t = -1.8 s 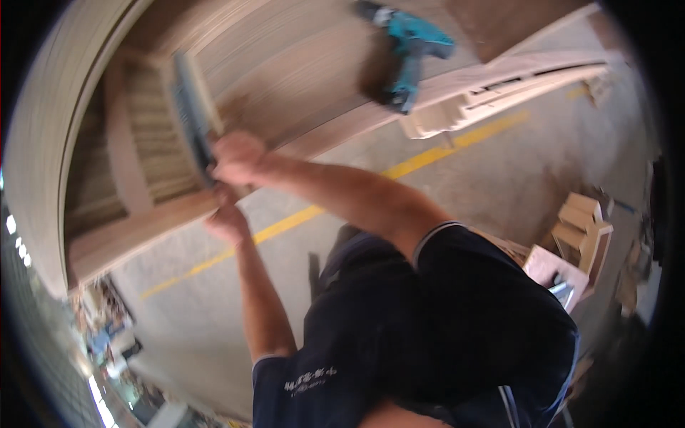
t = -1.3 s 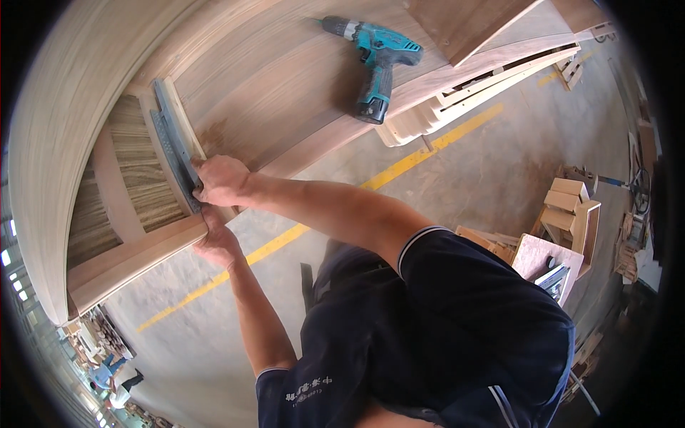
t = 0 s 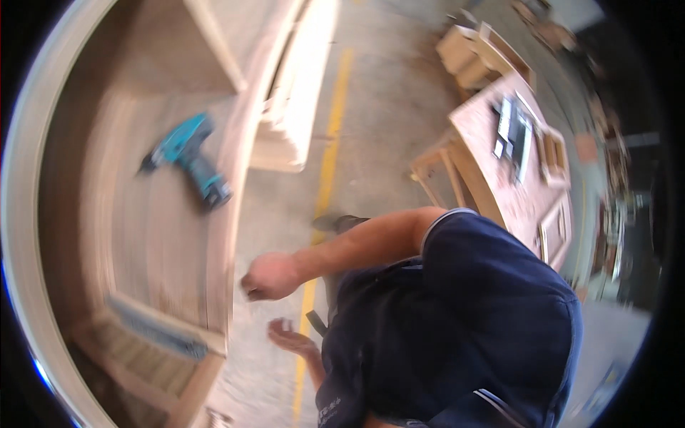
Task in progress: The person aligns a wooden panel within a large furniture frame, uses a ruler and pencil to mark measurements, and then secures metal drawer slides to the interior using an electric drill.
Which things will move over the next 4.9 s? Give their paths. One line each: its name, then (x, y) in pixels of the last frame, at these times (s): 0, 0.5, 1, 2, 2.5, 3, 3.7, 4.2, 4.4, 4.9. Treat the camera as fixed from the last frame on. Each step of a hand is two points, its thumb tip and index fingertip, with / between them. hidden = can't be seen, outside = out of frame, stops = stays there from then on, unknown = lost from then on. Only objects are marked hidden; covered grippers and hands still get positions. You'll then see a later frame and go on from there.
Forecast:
small wooden box of screws: (552, 153) (552, 153) (552, 153) (534, 119) (342, 32) (237, 21) (254, 11) stops
left hand: (271, 326)/(270, 321) (302, 253)/(304, 256) (403, 181)/(401, 185) (436, 166)/(432, 168) (327, 206)/(325, 206) (293, 156)/(291, 151) (230, 42)/(231, 43) (281, 23)/(275, 21) (286, 90)/(283, 82) (238, 281)/(238, 274)
right hand: (253, 294)/(261, 287) (433, 173)/(432, 177) (532, 157)/(530, 158) (542, 142)/(539, 139) (389, 45)/(377, 38) (277, 5)/(266, 3) (334, 6)/outside (328, 57)/(323, 54) (292, 110)/(282, 115) (198, 177)/(215, 173)

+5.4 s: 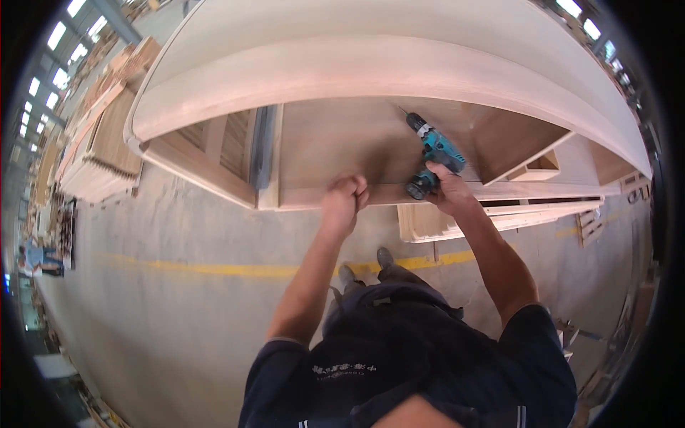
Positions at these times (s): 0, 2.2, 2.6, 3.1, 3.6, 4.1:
teal cordless drill: (438, 154) (330, 175) stops
left hand: (360, 181)/(359, 184) (253, 182)/(237, 187) (251, 184)/(236, 187) (250, 185)/(237, 187) (256, 181)/(241, 184) (251, 185)/(238, 187)
right hand: (429, 164)/(427, 168) (318, 184)/(309, 182) unknown

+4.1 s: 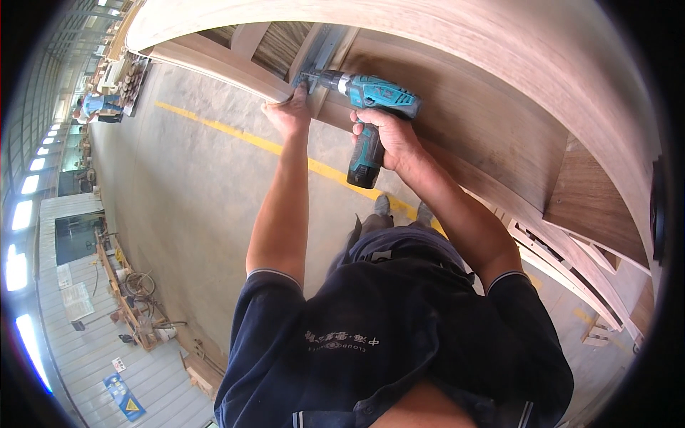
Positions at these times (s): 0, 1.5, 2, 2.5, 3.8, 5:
teal cordless drill: (374, 105) (395, 119) (422, 169) (428, 176) (442, 145) (408, 50)
metal drawer slide: (320, 53) (323, 50) (323, 50) (323, 50) (323, 50) (333, 28)
left hand: (301, 86)/(288, 83) (291, 121)/(291, 127) (321, 161)/(328, 161) (329, 161)/(338, 163) (359, 77)/(371, 74) (343, 55)/(328, 37)
right hand: (358, 111)/(356, 107) (385, 131)/(373, 122) (419, 191)/(406, 172) (423, 199)/(412, 186) (427, 155)/(418, 142) (398, 35)/(394, 33)

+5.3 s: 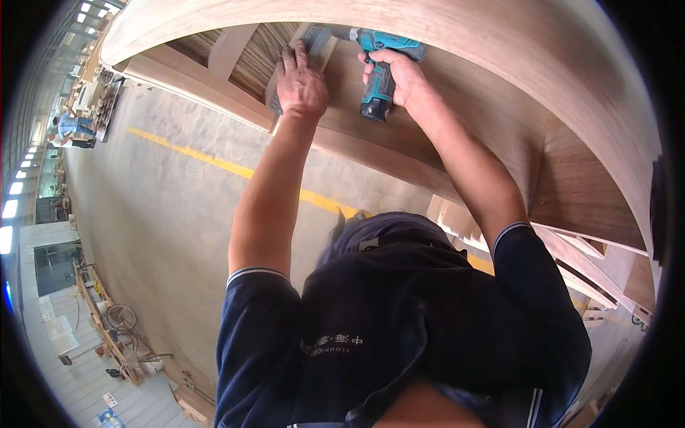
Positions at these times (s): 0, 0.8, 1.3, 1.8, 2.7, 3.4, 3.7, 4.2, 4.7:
teal cordless drill: (383, 53) (382, 52) (383, 51) (384, 57) (385, 51) (383, 48) (405, 67) (419, 92) (445, 134)
metal drawer slide: (314, 41) hidden hidden (314, 43) (310, 45) (309, 43) (310, 38) (314, 41) (327, 60)
right hand: (371, 54)/(368, 51) (369, 55)/(365, 53) (371, 57)/(367, 54) (370, 54)/(366, 53) (373, 52)/(371, 53) (371, 52)/(367, 51) (393, 72)/(387, 69) (407, 90)/(396, 87) (430, 132)/(418, 125)

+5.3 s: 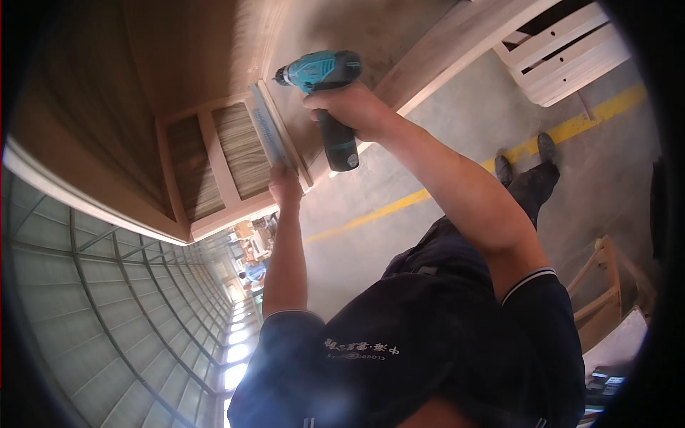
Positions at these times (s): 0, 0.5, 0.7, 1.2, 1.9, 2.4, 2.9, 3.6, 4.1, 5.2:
teal cordless drill: (324, 83) (320, 87) (324, 85) (324, 84) (311, 92) (419, 104) (563, 266) (604, 368) (597, 350) hidden
wooden spacer strip: (285, 134) (285, 134) (285, 134) (285, 134) (294, 123) (333, 59) outside outside outside outside
left hand: (290, 167)/(286, 163) (285, 171)/(279, 165) (304, 176)/(290, 173) (318, 178)/(309, 179) (340, 147)/(331, 155) (398, 95)/(352, 76) (476, 30)/(432, 4) (458, 12)/outside (617, 229)/(641, 205) unknown
right hand: (307, 104)/(309, 100) (304, 110)/(308, 108) (307, 113)/(311, 110) (321, 101)/(320, 99) (325, 96)/(323, 90) (437, 137)/(432, 108) (544, 274)/(553, 242) (594, 359)/(613, 353) (582, 368)/(597, 364) unknown

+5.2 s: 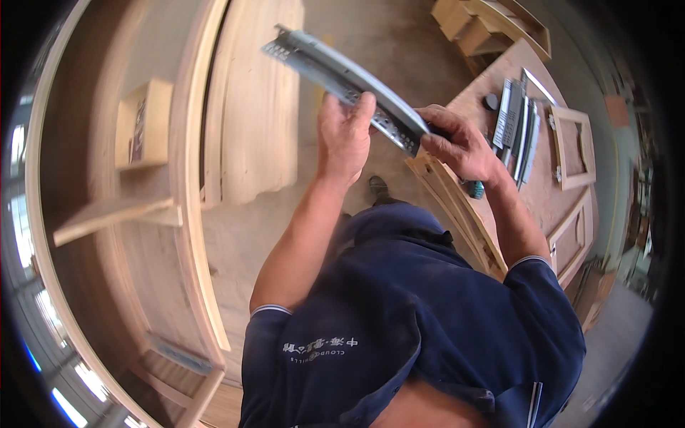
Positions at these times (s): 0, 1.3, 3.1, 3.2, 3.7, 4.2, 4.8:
metal drawer slide: (348, 86) (230, 226) (166, 180) (167, 179) (164, 176) (157, 165) (152, 169)
left hand: (365, 97)/(366, 87) (199, 252)/(200, 239) (144, 197)/(146, 203) (144, 197)/(146, 203) (142, 196)/(145, 202) (144, 191)/(152, 196) (144, 194)/(145, 199)
right hand: (428, 141)/(411, 118) (226, 214)/(239, 210) (173, 198)/(182, 186) (171, 198)/(181, 186) (170, 195)/(180, 182) (194, 186)/(184, 178) (194, 182)/(183, 173)

